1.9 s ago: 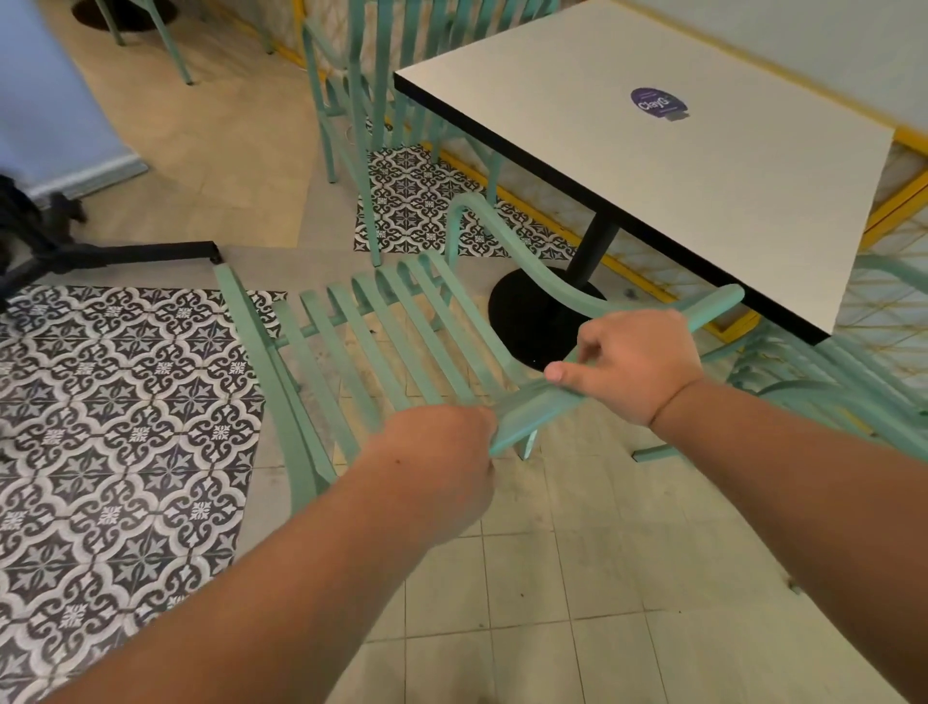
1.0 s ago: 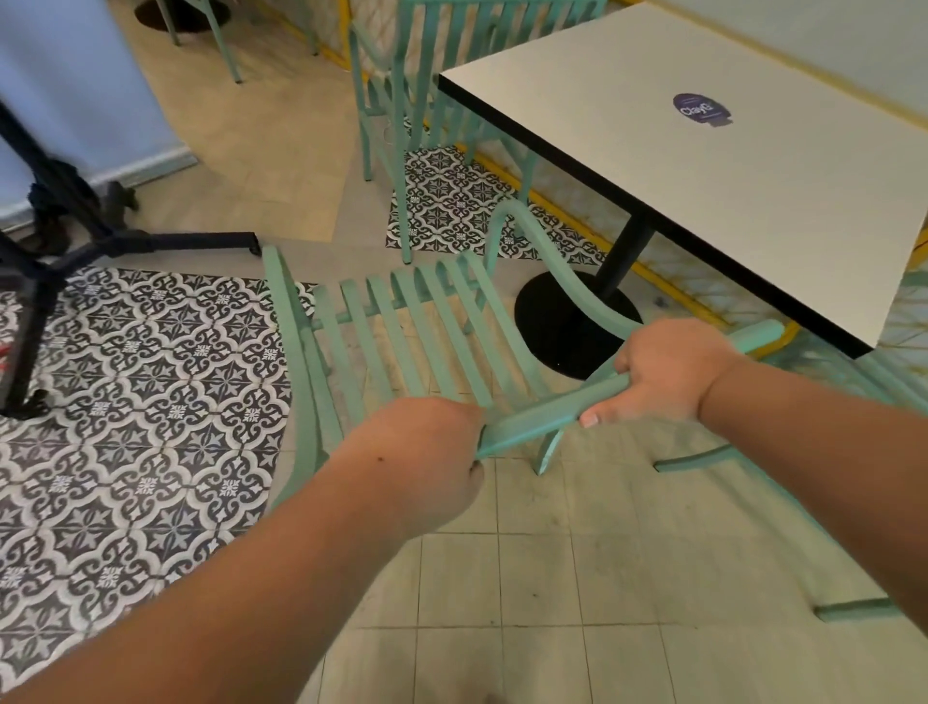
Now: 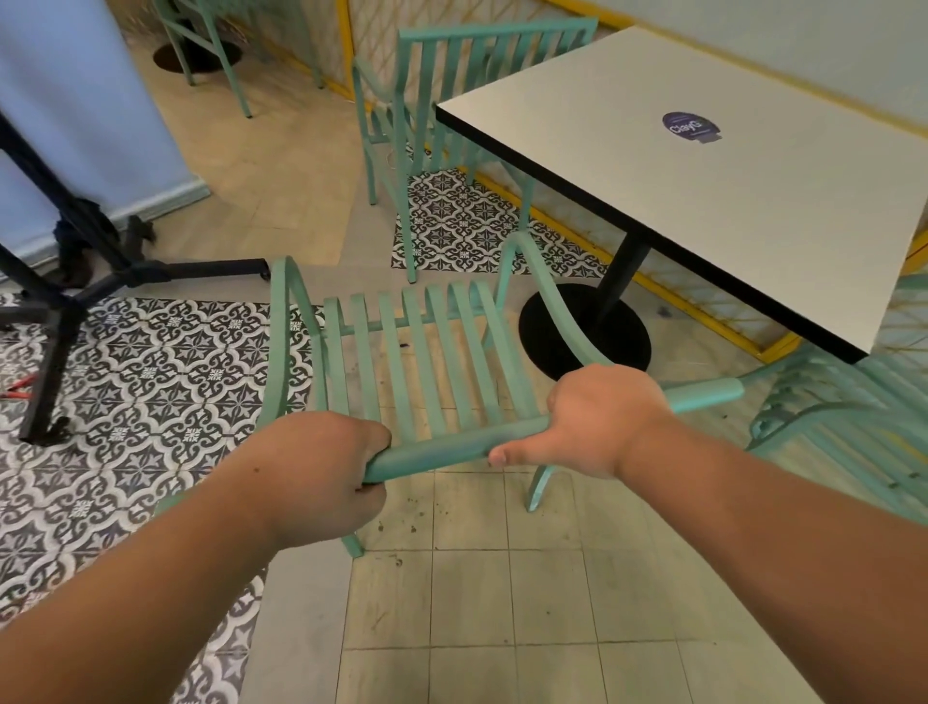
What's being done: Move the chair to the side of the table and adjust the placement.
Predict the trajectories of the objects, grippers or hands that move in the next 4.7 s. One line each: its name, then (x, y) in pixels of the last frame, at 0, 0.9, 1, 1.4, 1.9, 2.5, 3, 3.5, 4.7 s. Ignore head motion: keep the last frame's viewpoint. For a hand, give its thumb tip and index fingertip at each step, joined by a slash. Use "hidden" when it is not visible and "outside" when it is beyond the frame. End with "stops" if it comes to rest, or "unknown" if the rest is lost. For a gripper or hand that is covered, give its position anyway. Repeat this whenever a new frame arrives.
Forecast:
mint green slatted armchair: (423, 392) (428, 375) (431, 376) (432, 375) (448, 374) (457, 372) (447, 371) (452, 370) (434, 382)
left hand: (379, 482)/(361, 478) (498, 441)/(491, 444) (499, 439)/(492, 442) (500, 442)/(493, 442) (476, 449)/(471, 456) (492, 450)/(435, 447) (569, 443)/(551, 439) (569, 441)/(549, 446) (434, 462)/(376, 436)
right hand: (486, 469)/(569, 446) (606, 413)/(618, 405) (617, 406)/(635, 404) (604, 409)/(653, 413) (603, 445)/(662, 440) (580, 441)/(639, 437) (600, 406)/(598, 415) (624, 427)/(601, 425) (515, 466)/(509, 471)

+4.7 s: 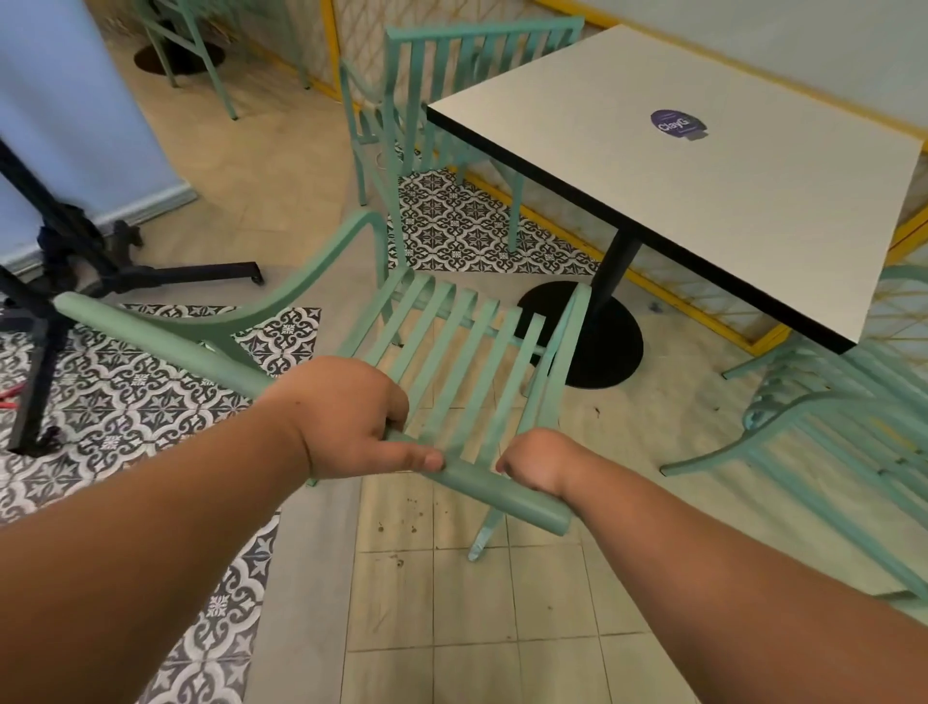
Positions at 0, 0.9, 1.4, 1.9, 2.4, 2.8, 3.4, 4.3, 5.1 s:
mint green slatted armchair: (435, 380) (437, 375) (426, 381) (414, 390) (414, 391) (412, 392) (444, 403) (455, 405) (455, 405)
left hand: (441, 459)/(380, 435) (399, 395)/(359, 428) (342, 399)/(309, 422) (282, 392)/(244, 411) (292, 367)/(304, 349) (246, 361)/(166, 320) (287, 361)/(208, 320) (126, 216)/(150, 133) outside
right hand: (516, 462)/(510, 467) (534, 454)/(531, 459) (505, 479)/(495, 477) (449, 497)/(443, 486) (437, 476)/(439, 505) (443, 460)/(458, 493) (487, 474)/(490, 497) (508, 301)/(534, 225) (66, 140)/(196, 171)

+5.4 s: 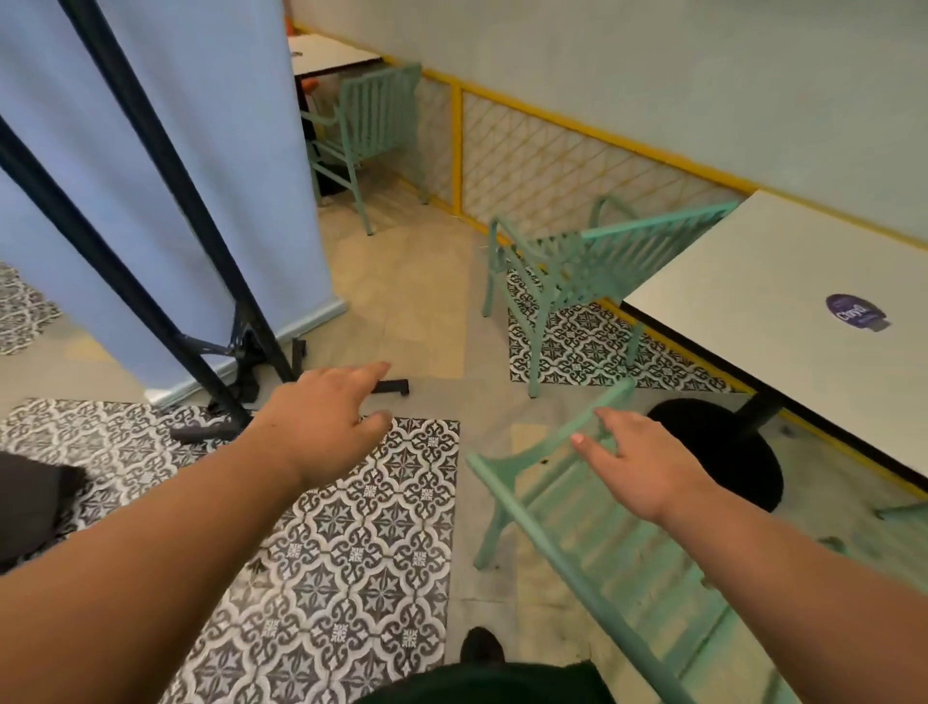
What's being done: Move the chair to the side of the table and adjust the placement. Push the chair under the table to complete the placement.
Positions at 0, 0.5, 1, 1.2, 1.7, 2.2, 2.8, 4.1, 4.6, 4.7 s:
mint green slatted armchair: (580, 273) (580, 273) (580, 273) (580, 273) (580, 273) (580, 273) (584, 270) (569, 271) (565, 268) (559, 266)
left hand: (386, 406)/(386, 353) (381, 271)/(387, 241) (401, 200)/(417, 183) (437, 188)/(453, 173) (499, 168)/(511, 157) (569, 204)/(574, 203) (579, 248)/(569, 258) (544, 238)/(533, 258) (526, 232)/(519, 253) (523, 230)/(514, 251)
right hand: (573, 434)/(596, 416) (521, 310)/(547, 307) (499, 242)/(532, 248) (528, 227)/(554, 241) (573, 198)/(600, 208) (608, 202)/(626, 212) (628, 212)/(639, 234) (604, 211)/(611, 225) (585, 208)/(589, 225) (578, 205)/(583, 224)

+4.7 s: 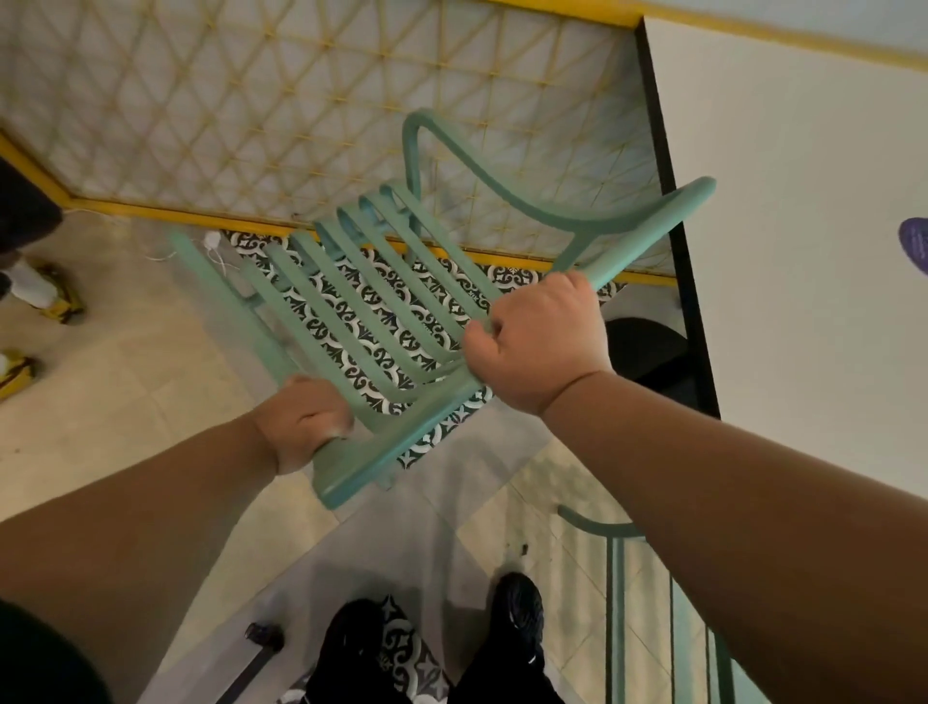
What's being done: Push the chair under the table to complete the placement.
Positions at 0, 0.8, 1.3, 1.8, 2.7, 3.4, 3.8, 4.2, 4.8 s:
mint green slatted armchair: (399, 319) (397, 298) (394, 298) (393, 301) (399, 305) (399, 306) (396, 303) (398, 298) (408, 297)
left hand: (343, 413)/(341, 435) (509, 412)/(472, 369) (451, 376)/(444, 367) (445, 375)/(435, 376) (376, 398)/(365, 401) (321, 382)/(303, 383) (314, 381)/(292, 380) (457, 391)/(421, 382) (463, 366)/(453, 362)
right hand: (474, 310)/(515, 357) (468, 329)/(495, 338) (562, 252)/(600, 267) (559, 251)/(611, 268) (545, 307)/(605, 340) (508, 316)/(570, 354) (498, 315)/(561, 357) (485, 354)/(550, 356) (567, 356)/(581, 357)

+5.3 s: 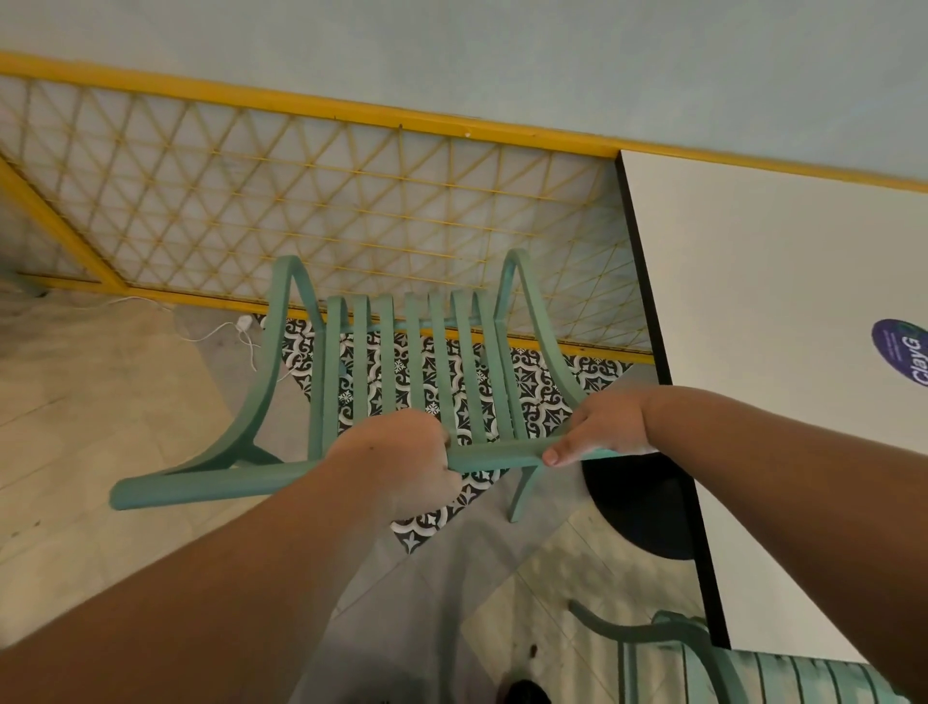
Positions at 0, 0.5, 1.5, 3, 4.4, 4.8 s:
mint green slatted armchair: (410, 389) (416, 402) (390, 408) (390, 421) (365, 439) (351, 438)
left hand: (447, 466)/(443, 466) (417, 496)/(398, 493) (294, 483)/(288, 471) (271, 406)/(189, 369) (215, 409)/(239, 382) (196, 396)/(226, 377)
right hand: (531, 451)/(564, 455) (508, 498)/(546, 503) (406, 506)/(403, 487) (368, 485)/(390, 517) (350, 545)/(413, 559) (317, 552)/(392, 569)

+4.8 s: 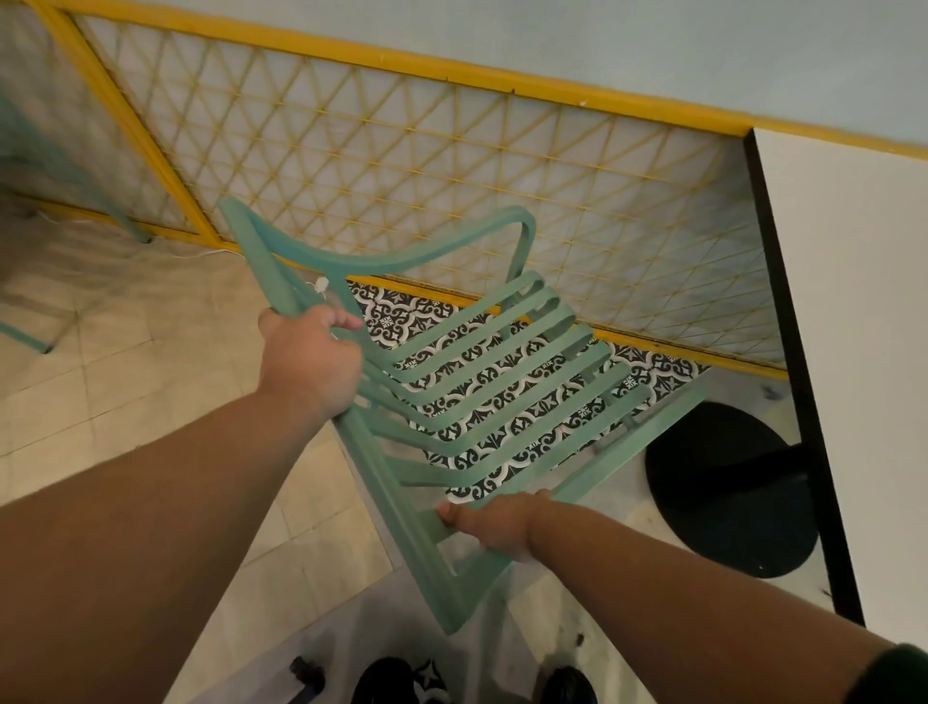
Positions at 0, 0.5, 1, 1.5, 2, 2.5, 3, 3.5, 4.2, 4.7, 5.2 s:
mint green slatted armchair: (464, 399) (446, 395) (443, 384) (449, 396) (450, 402) (454, 398) (467, 379) (479, 360) (473, 360) (475, 352) (474, 337)
left hand: (328, 339)/(355, 324) (306, 308)/(336, 299) (308, 293)/(316, 252) (355, 396)/(317, 348) (325, 396)/(291, 328) (322, 375)/(310, 316) (331, 318)/(330, 271) (343, 287)/(334, 247) (316, 366)/(323, 314) (310, 335)/(321, 280) (314, 288)/(330, 245)
right hand: (432, 504)/(480, 534) (389, 509)/(425, 527) (407, 527)/(434, 526) (502, 510)/(549, 503) (537, 498)/(575, 481) (530, 492)/(568, 476) (514, 480)/(556, 475) (510, 469)/(554, 481) (509, 463)/(551, 478) (498, 456)/(532, 468) (490, 433)/(516, 453)

